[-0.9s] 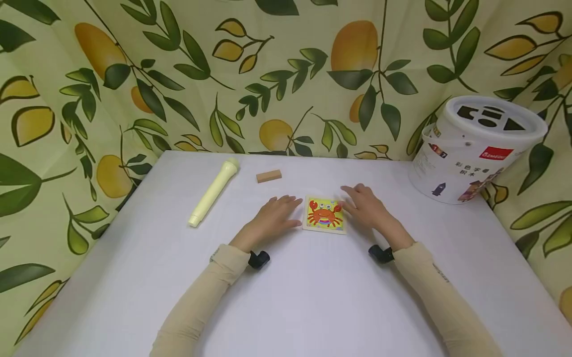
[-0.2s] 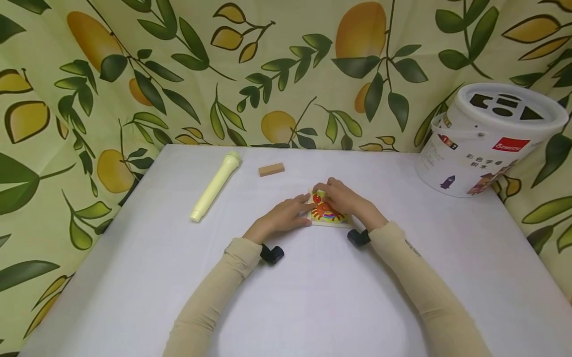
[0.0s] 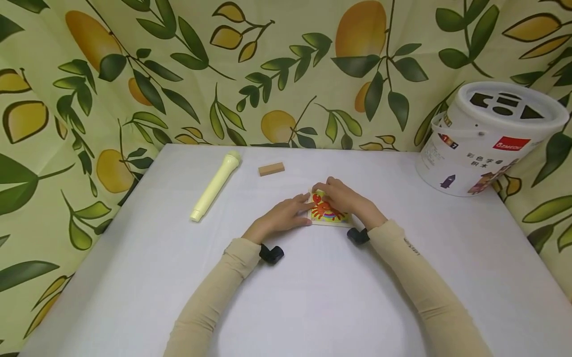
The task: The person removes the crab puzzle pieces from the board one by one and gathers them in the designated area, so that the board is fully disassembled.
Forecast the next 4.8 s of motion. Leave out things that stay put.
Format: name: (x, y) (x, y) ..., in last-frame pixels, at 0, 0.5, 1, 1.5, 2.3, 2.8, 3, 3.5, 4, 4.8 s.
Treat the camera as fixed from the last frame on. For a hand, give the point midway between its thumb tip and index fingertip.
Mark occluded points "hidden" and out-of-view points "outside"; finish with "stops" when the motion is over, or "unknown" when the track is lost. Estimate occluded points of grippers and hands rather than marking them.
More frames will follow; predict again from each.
red crab claw puzzle piece: (319, 197) (318, 196) (318, 195) (362, 192) (361, 197) hidden hidden hidden hidden hidden
right hand: (320, 197) (321, 194) (327, 190) (368, 187) (369, 193) (329, 197) (327, 200) (328, 202) (327, 198) (341, 186)

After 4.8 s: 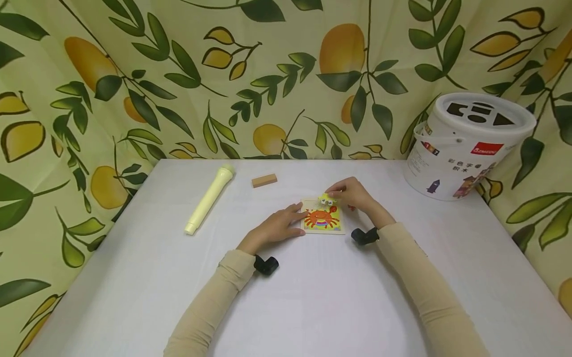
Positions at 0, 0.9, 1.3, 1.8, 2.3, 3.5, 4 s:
crab eyes puzzle piece: (326, 200) (367, 204) stops
red crab claw puzzle piece: (333, 208) (333, 208) (333, 208) (333, 207) (333, 206) (387, 206) (389, 205)
right hand: (332, 194) (374, 199) (357, 200) (332, 209) (332, 208) (394, 200) (393, 199)

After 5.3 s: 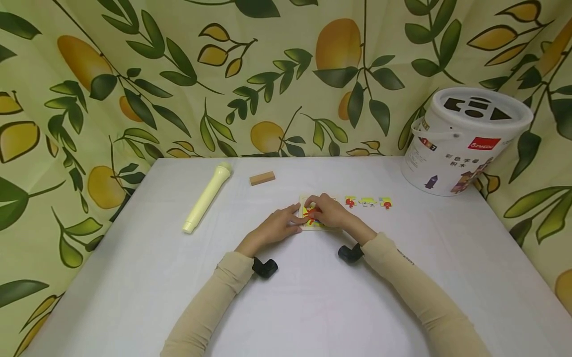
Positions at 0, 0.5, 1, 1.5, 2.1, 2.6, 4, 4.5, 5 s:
crab side and legs puzzle piece: (309, 211) (309, 211) (309, 211) (310, 210) (330, 205) (352, 217) hidden hidden hidden
right hand: (311, 212) (311, 212) (311, 210) (314, 208) (336, 201) (359, 215) (331, 206) (321, 210) (321, 210)

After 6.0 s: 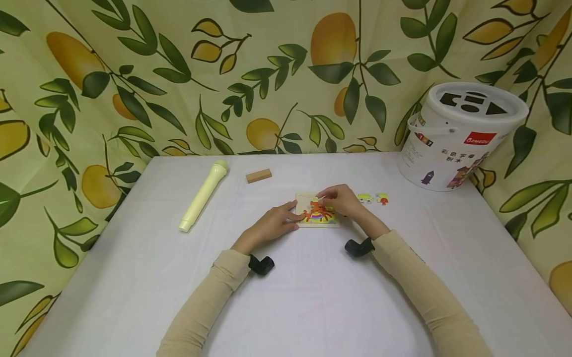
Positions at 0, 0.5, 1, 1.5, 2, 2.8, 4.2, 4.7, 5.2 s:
orange crab body puzzle piece: (317, 205) (318, 204) (329, 205) (368, 213) (368, 214) hidden hidden hidden (368, 215)
crab side and legs puzzle piece: (329, 210) (329, 210) (329, 210) (329, 210) (329, 210) (328, 208) (327, 208) (330, 205) (362, 207)
right hand: (321, 200) (323, 198) (337, 198) (376, 208) (376, 209) (328, 207) (332, 203) (337, 200) (372, 203)

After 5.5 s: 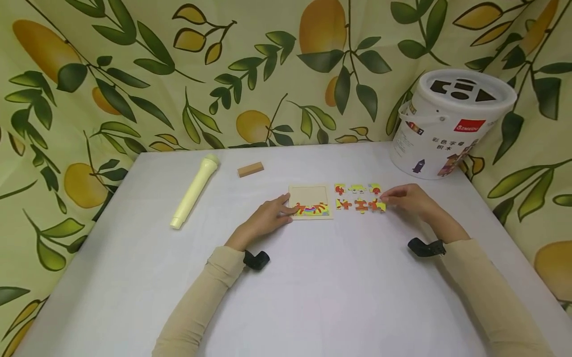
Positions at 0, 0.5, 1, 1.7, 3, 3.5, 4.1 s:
striped crab legs corner puzzle piece: (299, 210) (299, 210) (299, 210) (298, 209) (298, 208) (305, 203) (339, 220)
right hand: (385, 199) (389, 199) (372, 192) (302, 204) (301, 204) (310, 197) (346, 214)

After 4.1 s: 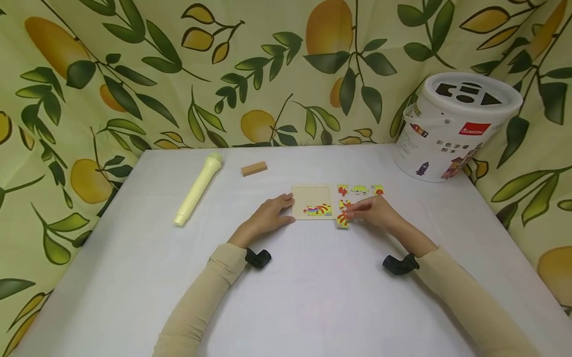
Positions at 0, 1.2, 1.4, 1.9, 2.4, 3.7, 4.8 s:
purple striped crab belly puzzle piece: (313, 210) (311, 210) (311, 210) (313, 209) (313, 209) (366, 225) (366, 225)
right hand: (350, 214) (315, 209) (313, 212) (313, 214) (314, 211) (374, 219) (332, 205)

